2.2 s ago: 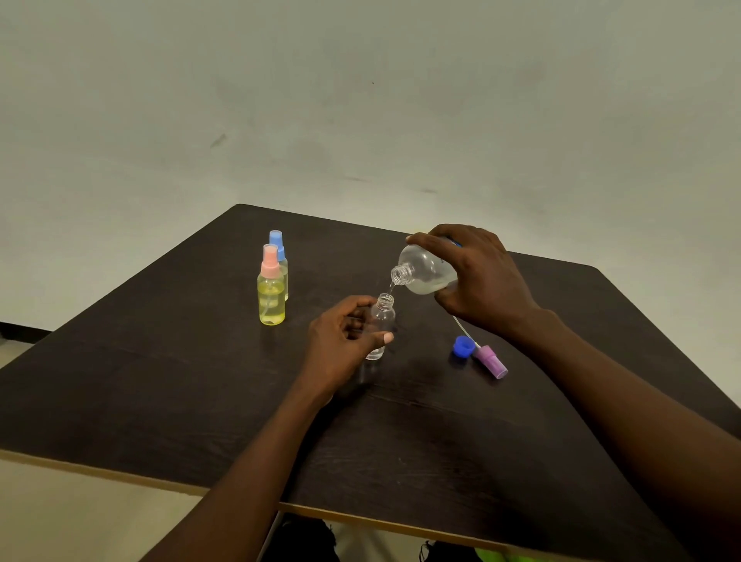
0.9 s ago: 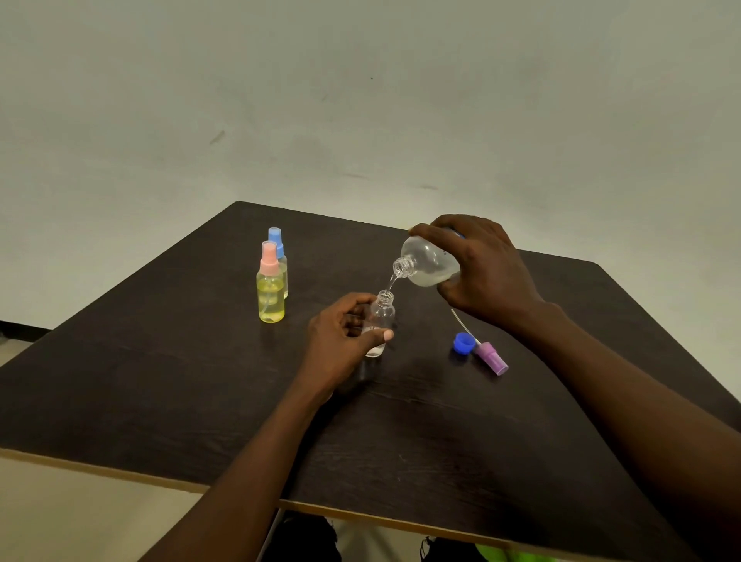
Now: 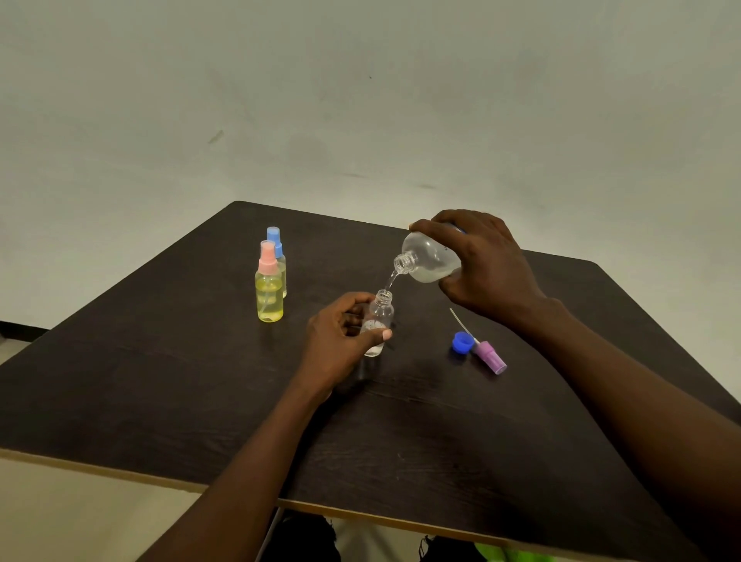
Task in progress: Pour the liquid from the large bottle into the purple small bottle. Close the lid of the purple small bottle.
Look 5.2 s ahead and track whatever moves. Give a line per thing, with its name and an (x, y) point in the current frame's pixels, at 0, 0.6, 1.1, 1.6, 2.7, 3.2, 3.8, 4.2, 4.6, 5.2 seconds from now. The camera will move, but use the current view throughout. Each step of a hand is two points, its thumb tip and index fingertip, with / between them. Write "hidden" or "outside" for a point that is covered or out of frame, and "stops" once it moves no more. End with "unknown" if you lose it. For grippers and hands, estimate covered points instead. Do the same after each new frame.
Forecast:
large clear bottle with label: (439, 254) (440, 252) (441, 251) (440, 253) (418, 276) stops
purple spray cap with tube: (490, 357) (490, 357) (490, 357) (490, 357) (490, 357) (490, 357) (489, 351) (504, 344) (479, 288) (431, 255)
right hand: (446, 268)/(419, 228) (447, 267)/(421, 226) (449, 265)/(422, 226) (447, 266)/(420, 227) (406, 280)/(413, 251) (402, 289)/(421, 251) (467, 364)/(484, 335) (495, 346)/(500, 339) (474, 280)/(457, 278) (432, 245)/(411, 243)

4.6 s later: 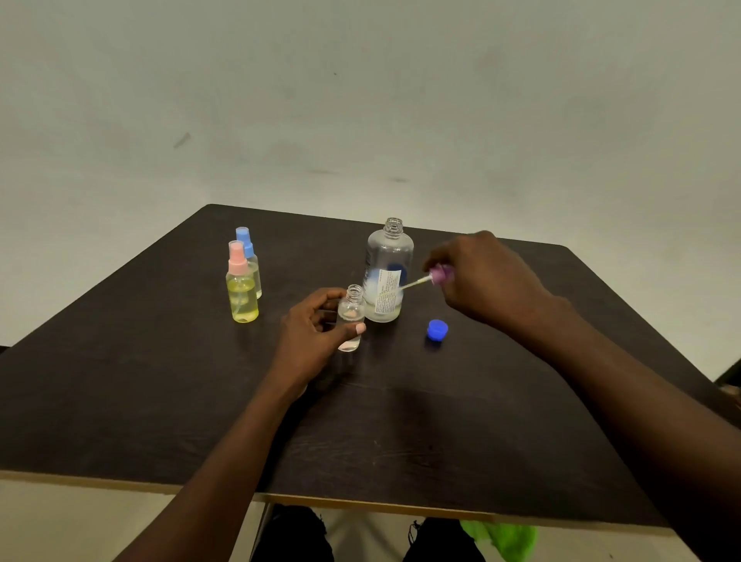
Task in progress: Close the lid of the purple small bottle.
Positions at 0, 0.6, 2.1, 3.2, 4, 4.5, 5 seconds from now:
purple spray cap with tube: (441, 275) (391, 245) (353, 282) stops
right hand: (439, 268)/(424, 267) (396, 236)/(377, 235) (361, 288)/(346, 283) (337, 284)/(355, 274) (346, 288)/(362, 286) (354, 291)/(346, 287) (358, 288)/(350, 287)

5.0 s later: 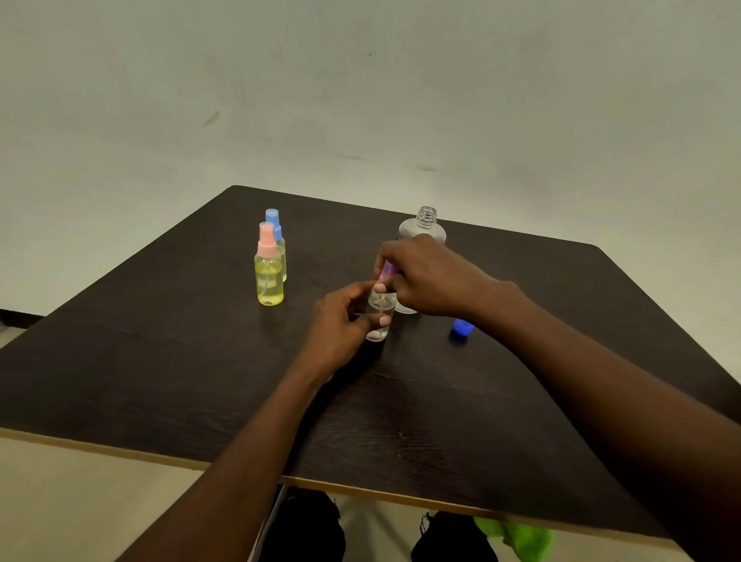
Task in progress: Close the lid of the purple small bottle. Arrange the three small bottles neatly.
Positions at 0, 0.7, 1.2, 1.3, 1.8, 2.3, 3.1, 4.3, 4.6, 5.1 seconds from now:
small clear bottle: (380, 312) (377, 316) (375, 318) (376, 318) (374, 317) (417, 319) (595, 288) (524, 222) (521, 227) (521, 227)
purple spray cap with tube: (388, 271) (385, 271) (385, 276) (385, 276) (383, 275) (430, 274) (609, 257) (529, 200) stops
yellow spray bottle with pink cap: (269, 269) (269, 269) (269, 269) (269, 269) (268, 270) (337, 298) (534, 271) (500, 213) (497, 220) (497, 220)
left hand: (382, 319)/(389, 283) (379, 320)/(381, 289) (287, 297)/(276, 280) (269, 291)/(244, 265) (280, 280)/(256, 256) (350, 313)/(332, 284) (534, 286)/(532, 262) (500, 223)/(490, 205) (500, 224)/(477, 204) (533, 162)/(512, 147)
right hand: (388, 277)/(379, 276) (373, 283)/(384, 277) (369, 312)/(396, 279) (362, 319)/(392, 278) (355, 314)/(374, 290) (401, 314)/(412, 290) (578, 285)/(591, 274) (519, 222)/(526, 204) (523, 220)/(542, 207) (576, 153)/(591, 148)

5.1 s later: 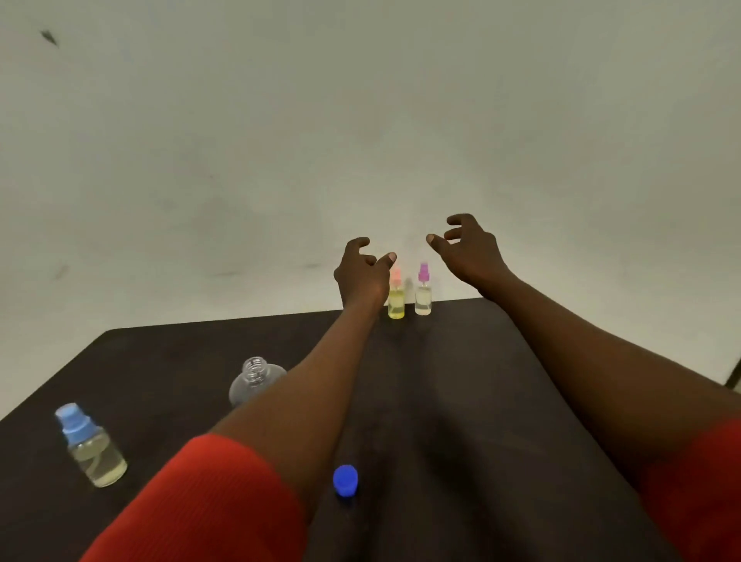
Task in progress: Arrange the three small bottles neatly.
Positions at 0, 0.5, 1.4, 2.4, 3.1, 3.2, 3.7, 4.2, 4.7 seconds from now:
small spray bottle with light blue cap: (93, 446) (93, 446) (72, 454) (218, 297) (366, 286) (364, 291) (367, 296) (372, 292) (373, 292)
left hand: (390, 251)/(368, 238) (179, 263)/(156, 232) (83, 469)/(72, 427) (227, 310)/(219, 281) (369, 290)/(356, 278) (367, 292)/(356, 282) (370, 300)/(363, 287) (371, 296)/(366, 283) (363, 285)/(352, 261)
right hand: (429, 233)/(449, 220) (259, 266)/(275, 245) (61, 425)/(31, 406) (212, 261)/(199, 249) (372, 263)/(362, 256) (371, 266)/(361, 262) (365, 271)/(358, 270) (374, 270)/(365, 258) (389, 263)/(381, 251)

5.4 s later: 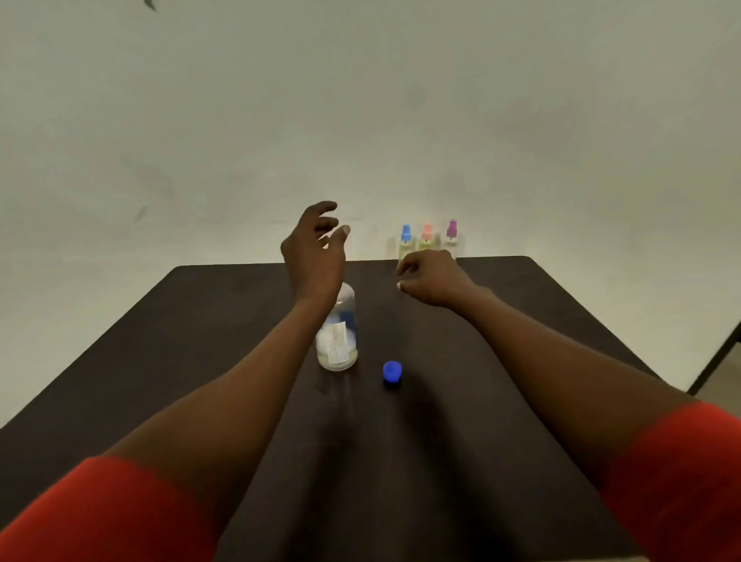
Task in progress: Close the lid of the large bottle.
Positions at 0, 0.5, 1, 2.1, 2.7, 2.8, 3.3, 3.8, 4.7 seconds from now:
dark blue screw cap: (393, 372) (388, 368) (380, 327) (326, 276) (326, 275) (327, 275) (328, 280) (327, 282) (326, 276)
left hand: (344, 228)/(337, 207) (312, 321)/(277, 296) (347, 349)/(309, 305) (338, 349)/(315, 309) stops
right hand: (401, 283)/(398, 273) (366, 379)/(378, 357) (369, 337)/(380, 318) (325, 275)/(315, 263) (312, 283)/(331, 271) (310, 283)/(335, 271) (315, 278)/(323, 275) (301, 274)/(319, 272) (320, 281)/(321, 273)

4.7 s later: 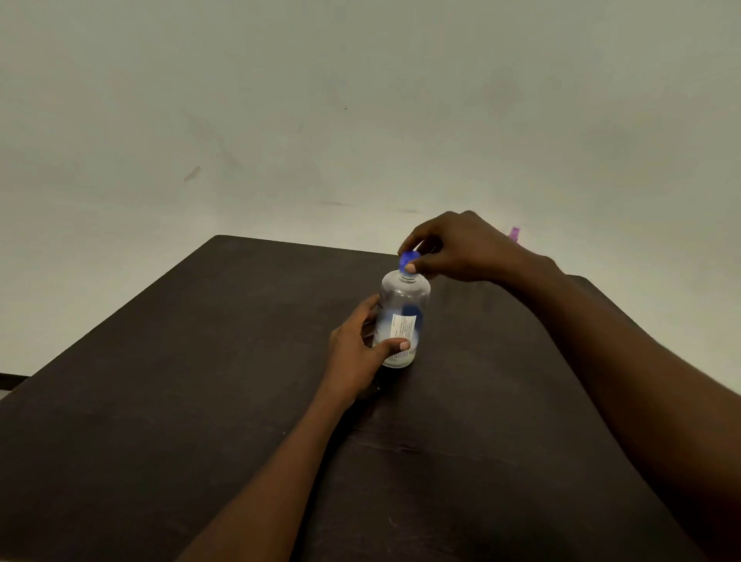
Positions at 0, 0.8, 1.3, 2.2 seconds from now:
large clear bottle with label: (402, 317) (402, 319) (417, 295) (432, 240)
dark blue screw cap: (409, 261) (409, 264) (423, 247) (438, 205)
left hand: (406, 343)/(383, 297) (393, 349)/(386, 303) (410, 318)/(407, 279) (429, 252)/(419, 235)
right hand: (404, 264)/(403, 257) (421, 350)/(434, 322) (415, 321)/(429, 296) (429, 253)/(444, 243)

